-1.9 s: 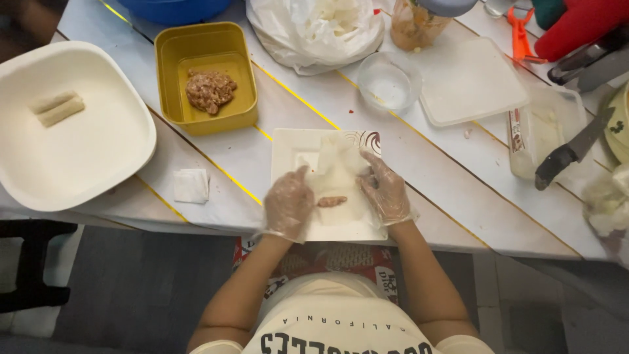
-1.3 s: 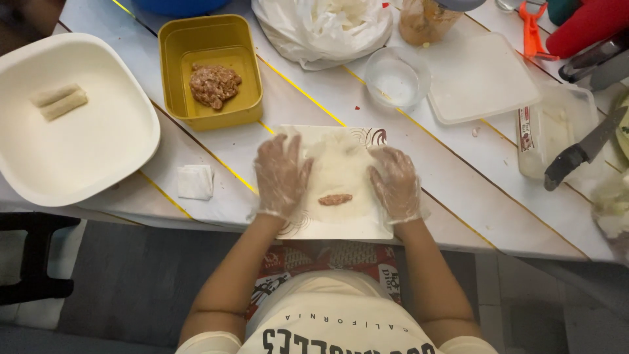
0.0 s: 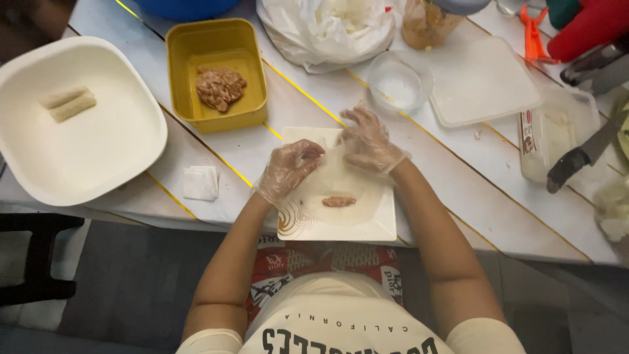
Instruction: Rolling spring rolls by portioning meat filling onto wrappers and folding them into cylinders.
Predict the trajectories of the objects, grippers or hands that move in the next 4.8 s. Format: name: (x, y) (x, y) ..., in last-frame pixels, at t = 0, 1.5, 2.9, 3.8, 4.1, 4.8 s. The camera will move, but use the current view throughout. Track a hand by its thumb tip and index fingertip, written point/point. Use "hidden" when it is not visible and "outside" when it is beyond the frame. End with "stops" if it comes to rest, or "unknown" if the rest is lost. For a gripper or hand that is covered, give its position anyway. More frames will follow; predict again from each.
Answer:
left hand: (320, 164)/(322, 150) (332, 199)/(326, 199) (327, 195)/(327, 196) (339, 197)/(335, 198) (330, 201)/(325, 201) (287, 195)/(283, 188)
right hand: (341, 159)/(339, 139) (341, 202)/(339, 192) (346, 200)/(344, 191) (345, 201)/(342, 192) (350, 203)/(345, 195) (313, 174)/(295, 166)

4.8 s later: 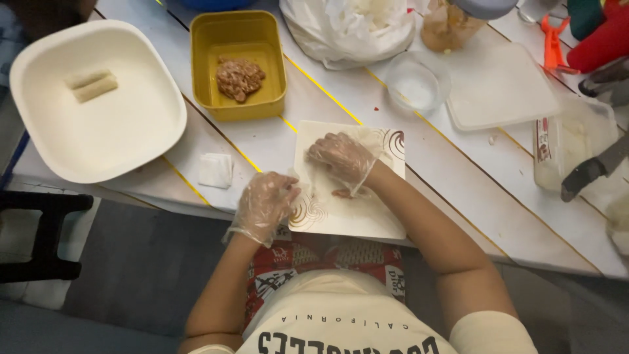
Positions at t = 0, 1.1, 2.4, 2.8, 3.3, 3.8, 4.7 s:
spring roll wrapper with meat filling: (346, 177) (365, 173) (364, 177) (361, 176) (358, 175) stops
left hand: (298, 188)/(294, 181) (349, 197)/(344, 203) (348, 207)/(351, 202) (347, 207)/(351, 205) (340, 192)/(333, 191) (335, 140)/(337, 142) (348, 146)/(347, 143)
right hand: (326, 168)/(308, 159) (364, 151)/(358, 140) (346, 152)/(349, 130) (341, 142)/(340, 121) (371, 160)/(367, 148) (356, 157)/(356, 153) (352, 183)/(360, 141)

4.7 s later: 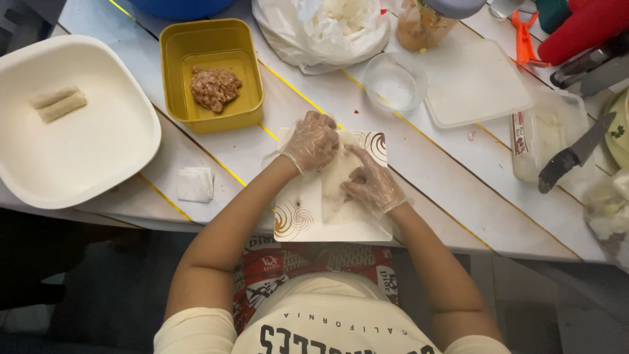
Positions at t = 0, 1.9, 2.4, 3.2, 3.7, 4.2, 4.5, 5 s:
left hand: (334, 152)/(333, 149) (313, 202)/(323, 194) (311, 211)/(319, 204) (319, 222)/(321, 224) (345, 150)/(351, 147) (363, 157)/(365, 158) (364, 159)/(371, 160) (357, 158)/(355, 160)
right hand: (340, 190)/(345, 147) (367, 152)/(337, 142) (408, 114)/(387, 93) (348, 178)/(331, 143) (397, 156)/(384, 140) (388, 183)/(384, 170) (389, 187)/(383, 174) (361, 199)/(373, 172)

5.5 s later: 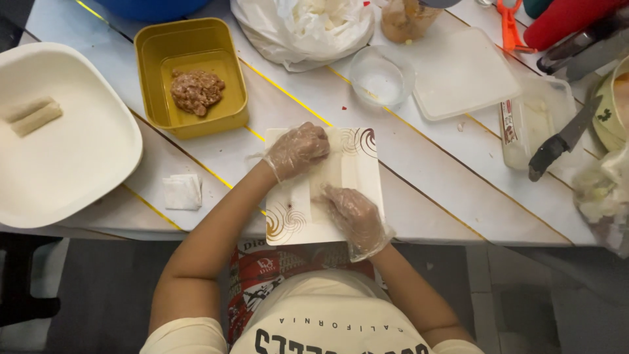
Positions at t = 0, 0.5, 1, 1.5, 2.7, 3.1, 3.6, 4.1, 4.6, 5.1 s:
left hand: (323, 158)/(322, 156) (316, 157)/(315, 158) (316, 196)/(318, 190) (313, 199)/(318, 190) (291, 185)/(310, 177) (299, 196)/(311, 193) (299, 193)/(308, 190) (302, 200)/(310, 200) (301, 203)/(309, 202) (298, 180)/(311, 166)
right hand: (327, 199)/(324, 191) (321, 198)/(322, 203) (328, 197)/(334, 198) (354, 168)/(329, 152) (346, 171)/(325, 160) (335, 161)/(308, 158) (364, 143)/(339, 138) (390, 133)/(364, 123) (353, 161)/(325, 156) (386, 100)/(375, 83)

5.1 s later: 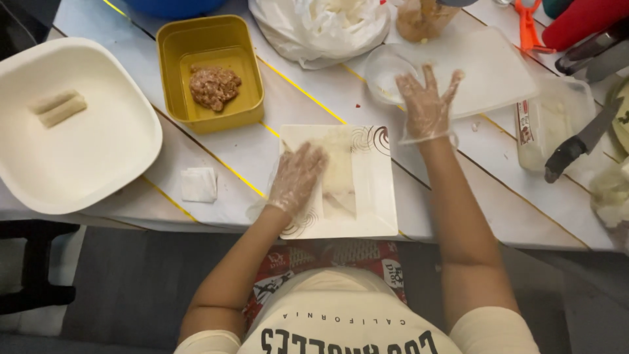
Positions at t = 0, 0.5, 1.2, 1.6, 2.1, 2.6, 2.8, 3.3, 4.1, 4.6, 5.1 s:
left hand: (313, 176)/(326, 163) (315, 189)/(327, 182) (314, 196)/(322, 195) (324, 213)/(328, 205) (327, 215)/(328, 212) (327, 198)/(326, 196) (326, 191)/(324, 189) (333, 196)/(328, 198) (327, 188)/(327, 182) (333, 199)/(329, 200) (332, 201)/(327, 199)
right hand: (402, 99)/(392, 82) (346, 156)/(325, 146) (395, 126)/(374, 107) (369, 176)/(347, 161) (351, 204)/(330, 190) (359, 215)/(339, 190) (349, 206)/(342, 194) (347, 199)/(349, 197) (348, 191)/(354, 182) (347, 197)/(348, 190) (358, 196)/(358, 189)

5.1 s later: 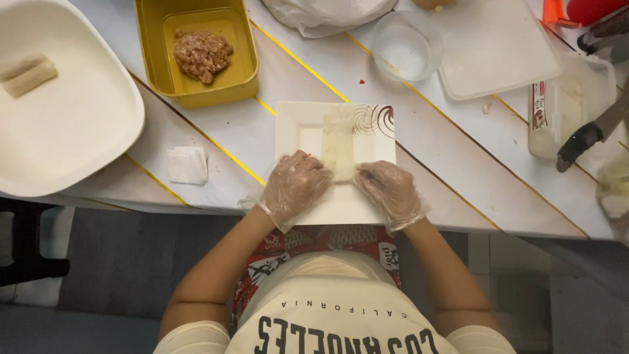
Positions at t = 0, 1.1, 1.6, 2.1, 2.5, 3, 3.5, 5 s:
spring roll wrapper with meat filling: (338, 151) (338, 146) (338, 144) (339, 140) (338, 136) (339, 134) (337, 136) (337, 147)
left hand: (329, 183)/(324, 180) (332, 171)/(326, 173) (328, 167)/(326, 170) (328, 164)/(327, 165) (330, 161)/(330, 164) (332, 157)/(329, 158) (328, 155)/(326, 156) (328, 160)/(324, 165)
right hand: (357, 178)/(357, 170) (338, 180)/(339, 178) (339, 175)/(339, 168) (338, 167)/(339, 162) (341, 164)/(342, 160) (341, 161)/(343, 158) (341, 153)/(342, 151) (337, 163)/(344, 160)

